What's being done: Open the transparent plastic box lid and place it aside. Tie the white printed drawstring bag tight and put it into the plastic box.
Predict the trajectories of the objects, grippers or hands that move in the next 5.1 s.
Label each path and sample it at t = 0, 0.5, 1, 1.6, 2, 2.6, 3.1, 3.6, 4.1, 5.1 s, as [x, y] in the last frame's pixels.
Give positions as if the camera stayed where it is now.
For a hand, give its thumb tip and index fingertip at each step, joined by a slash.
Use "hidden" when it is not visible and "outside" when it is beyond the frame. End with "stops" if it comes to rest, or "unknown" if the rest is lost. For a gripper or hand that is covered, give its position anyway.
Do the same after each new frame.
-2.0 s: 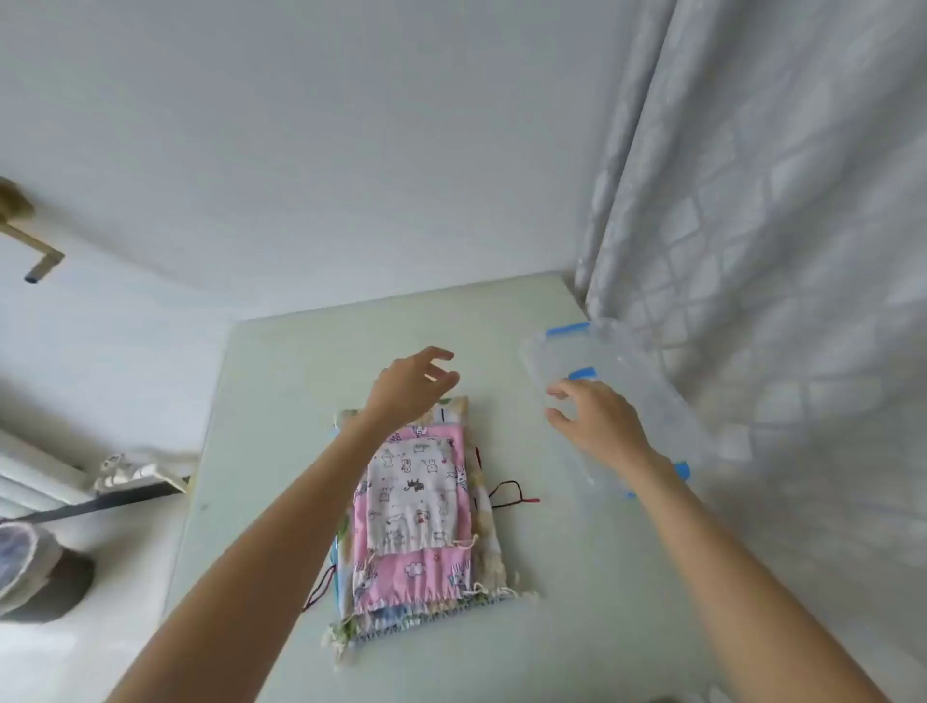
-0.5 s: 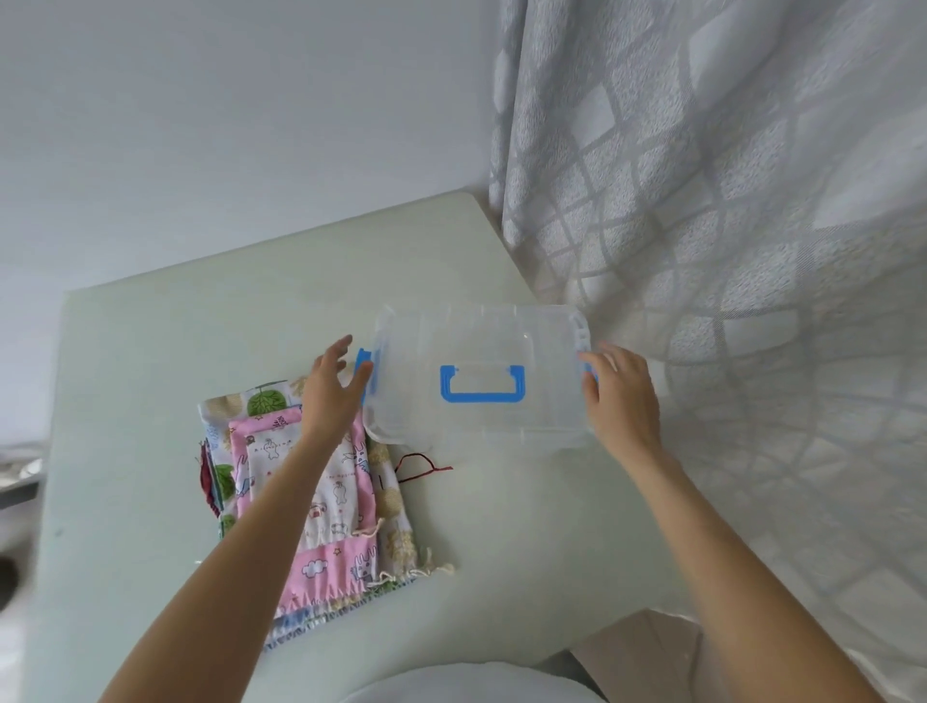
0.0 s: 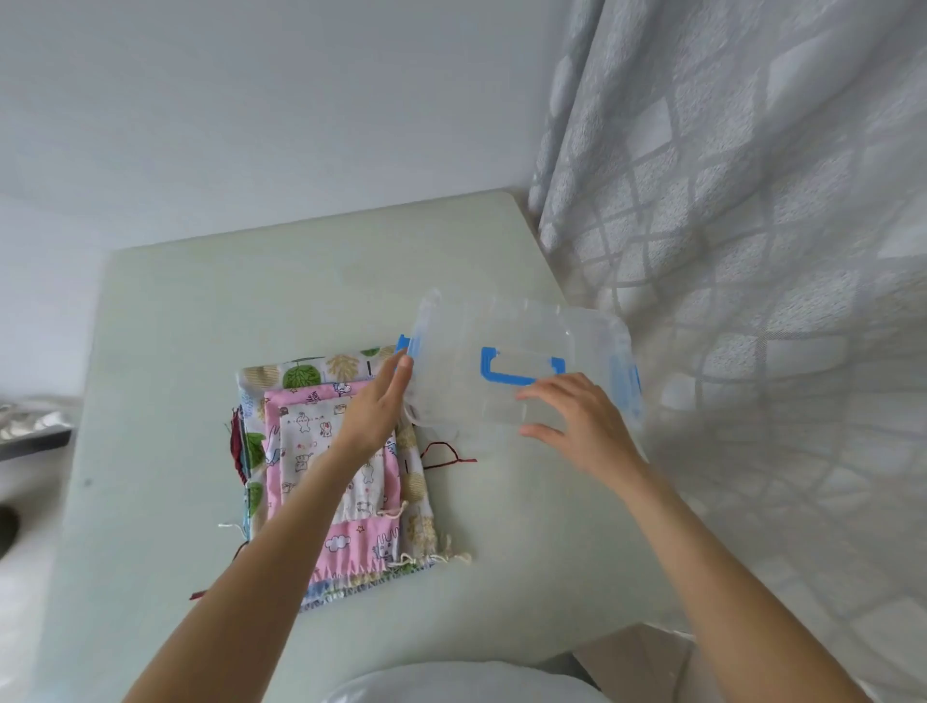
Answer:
transparent lid with blue handle: [521, 362] [518, 243] [474, 297] stops
transparent plastic box with blue latches: [517, 388] [518, 376] [519, 388] [555, 412] [541, 414] stops
white printed drawstring bag: [327, 458] [327, 458] [327, 458] [327, 458] [327, 458] [332, 449] [333, 447] [331, 487] [336, 484] [341, 465]
left hand: [407, 359]/[405, 347] [424, 347]/[412, 325] [419, 363]/[413, 338] [429, 347]/[432, 332] [302, 504]/[295, 460] [271, 526]/[273, 516] [246, 516]/[258, 524] [246, 552]/[270, 561] [259, 532]/[264, 564] [327, 492]/[331, 490]
right hand: [521, 429]/[522, 397] [528, 286]/[523, 268] [490, 293]/[482, 281] [516, 349]/[503, 319] [386, 481]/[371, 473] [383, 489]/[381, 482] [401, 485]/[412, 489] [394, 502]/[399, 523] [396, 488]/[405, 511] [344, 490]/[344, 486]

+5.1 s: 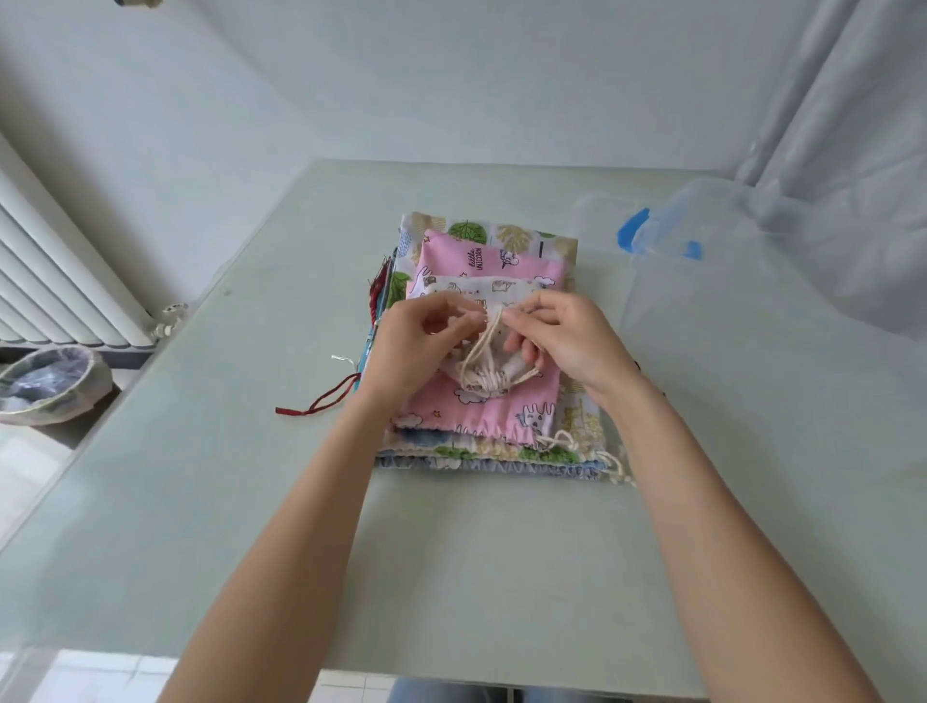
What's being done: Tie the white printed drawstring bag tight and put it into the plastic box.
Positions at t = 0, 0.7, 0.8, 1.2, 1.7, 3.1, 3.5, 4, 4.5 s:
left hand: [480, 315]/[483, 317] [493, 339]/[492, 342] [475, 333]/[486, 349] [480, 333]/[484, 327] [420, 285]/[420, 303] [470, 364]/[471, 351] [494, 354]/[471, 369] [489, 353]/[498, 338] [497, 346]/[505, 329]
right hand: [502, 317]/[499, 322] [501, 326]/[499, 332] [504, 331]/[499, 320] [504, 314]/[503, 296] [589, 270]/[574, 279] [509, 338]/[526, 345] [520, 313]/[518, 327] [501, 320]/[501, 322] [498, 329]/[489, 324]

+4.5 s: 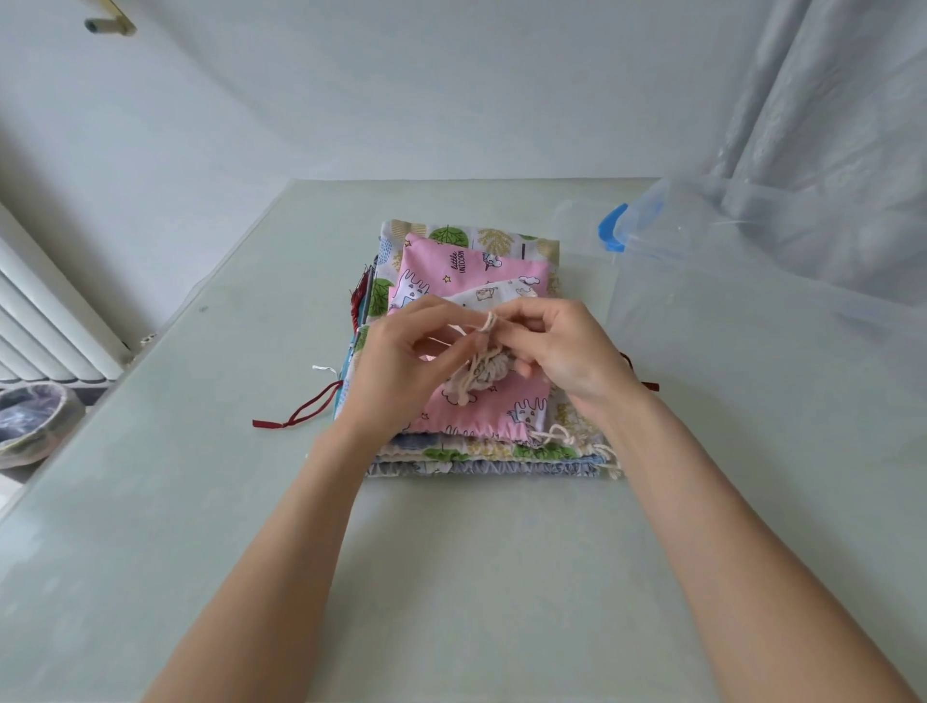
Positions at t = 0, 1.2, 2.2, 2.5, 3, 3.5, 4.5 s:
left hand: [484, 338]/[491, 320] [456, 306]/[443, 299] [487, 329]/[477, 326] [464, 313]/[467, 331] [474, 319]/[469, 320] [496, 338]/[471, 287] [489, 335]/[480, 325]

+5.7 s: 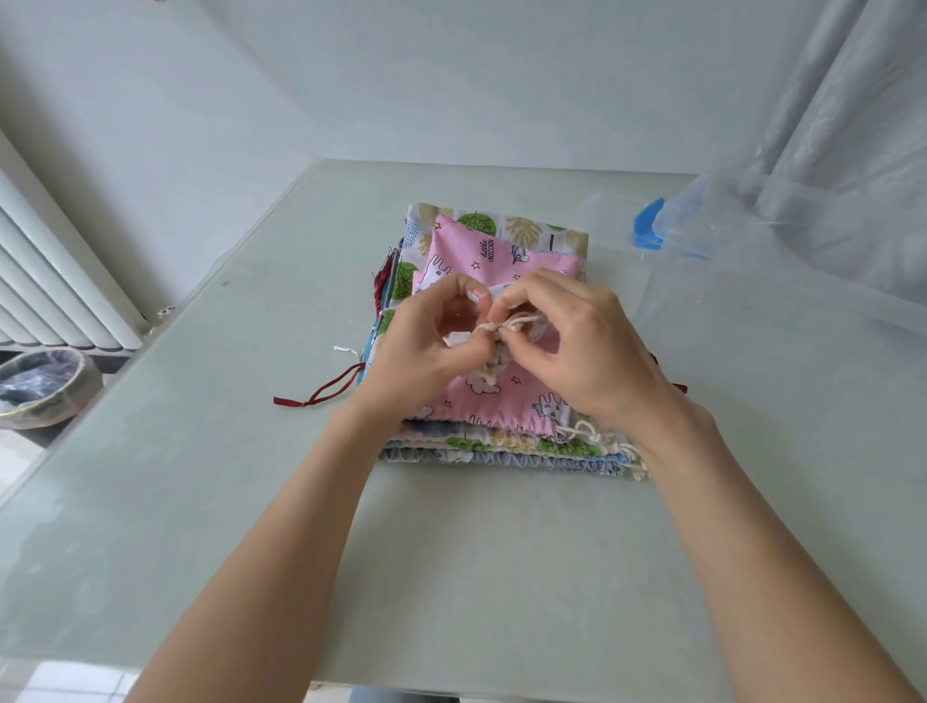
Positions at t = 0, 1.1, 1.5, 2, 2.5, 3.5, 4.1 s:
white printed drawstring bag: [491, 333] [506, 323] [496, 326] [498, 320] [504, 327] [515, 277] [792, 247]
left hand: [496, 331]/[493, 315] [495, 316]/[499, 308] [474, 325]/[460, 327] [477, 299]/[478, 312] [491, 323]/[491, 331] [495, 263]/[497, 222] [788, 224]/[798, 185]
right hand: [503, 322]/[495, 309] [515, 297]/[515, 299] [514, 331]/[523, 294] [525, 308]/[541, 266] [537, 332]/[529, 307] [592, 322]/[573, 308] [895, 283]/[875, 244]

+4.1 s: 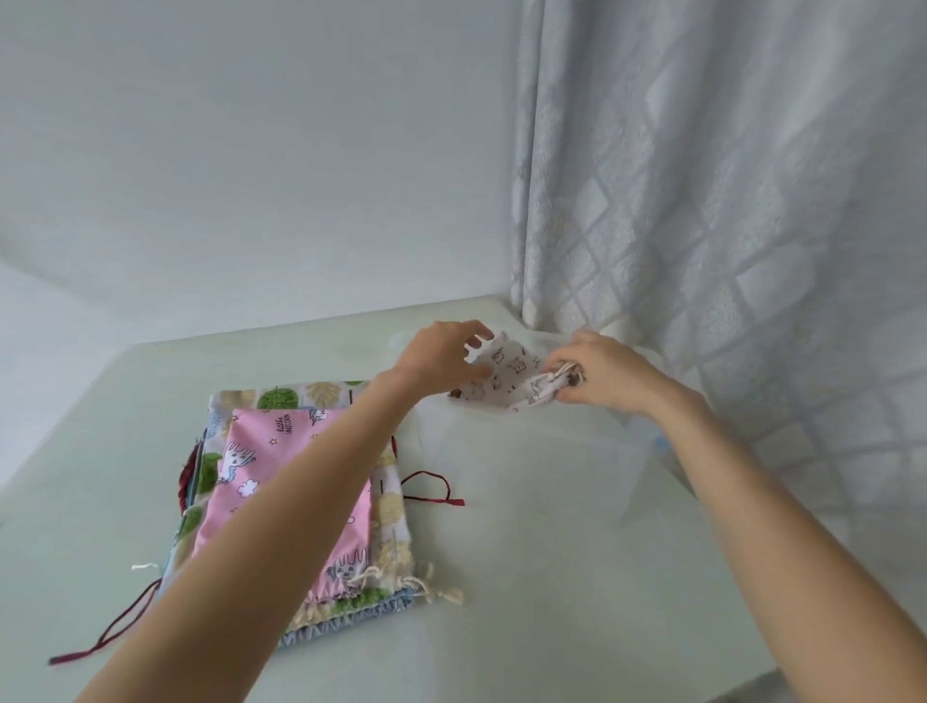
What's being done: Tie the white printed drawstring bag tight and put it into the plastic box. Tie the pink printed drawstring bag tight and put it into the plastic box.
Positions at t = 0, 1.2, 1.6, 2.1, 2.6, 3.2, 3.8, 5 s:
white printed drawstring bag: [510, 373] [524, 450] stops
pink printed drawstring bag: [282, 496] [279, 509] [284, 502] [264, 513] [280, 506] [289, 479] [284, 495] [279, 473]
left hand: [489, 368]/[491, 338] [154, 639]/[148, 637] [81, 639]/[84, 649] [188, 535]/[176, 566] [224, 529]/[231, 529] [248, 443]/[237, 399] [228, 451]/[217, 431] [212, 465]/[216, 470]
right hand: [555, 397]/[541, 371] [373, 559]/[372, 554] [437, 528]/[441, 532] [294, 527]/[292, 556] [294, 499]/[297, 515] [266, 417]/[269, 419] [246, 462]/[235, 453] [264, 452]/[256, 430]

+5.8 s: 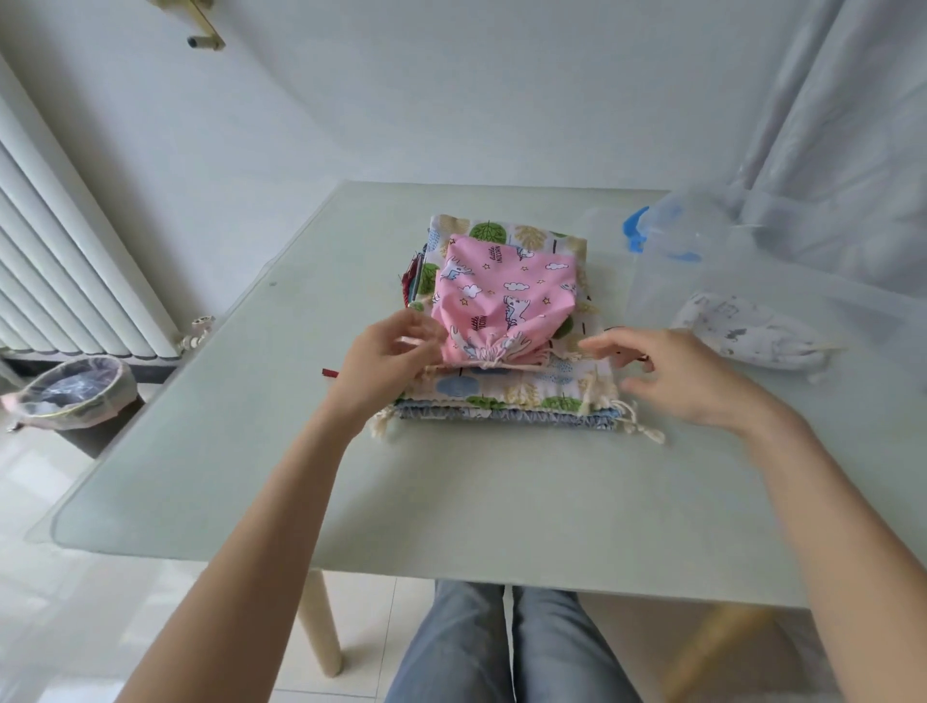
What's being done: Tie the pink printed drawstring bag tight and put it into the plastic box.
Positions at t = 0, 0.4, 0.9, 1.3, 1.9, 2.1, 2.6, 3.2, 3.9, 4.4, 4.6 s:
left hand: [440, 345]/[447, 341] [476, 366]/[468, 356] [481, 364]/[474, 368] [495, 373]/[487, 380] [461, 348]/[490, 336] [479, 351]/[511, 322] [488, 319]/[492, 305] [496, 309]/[496, 296] [506, 335]/[504, 314] [501, 334]/[517, 313] [500, 313]/[520, 311]
right hand: [634, 381]/[578, 357] [522, 376]/[519, 371] [544, 364]/[552, 375] [530, 311]/[528, 326] [490, 343]/[484, 333] [493, 345]/[488, 345] [504, 319]/[504, 329] [508, 315]/[499, 329] [506, 335]/[509, 327] [529, 310]/[522, 309] [532, 289]/[524, 309]

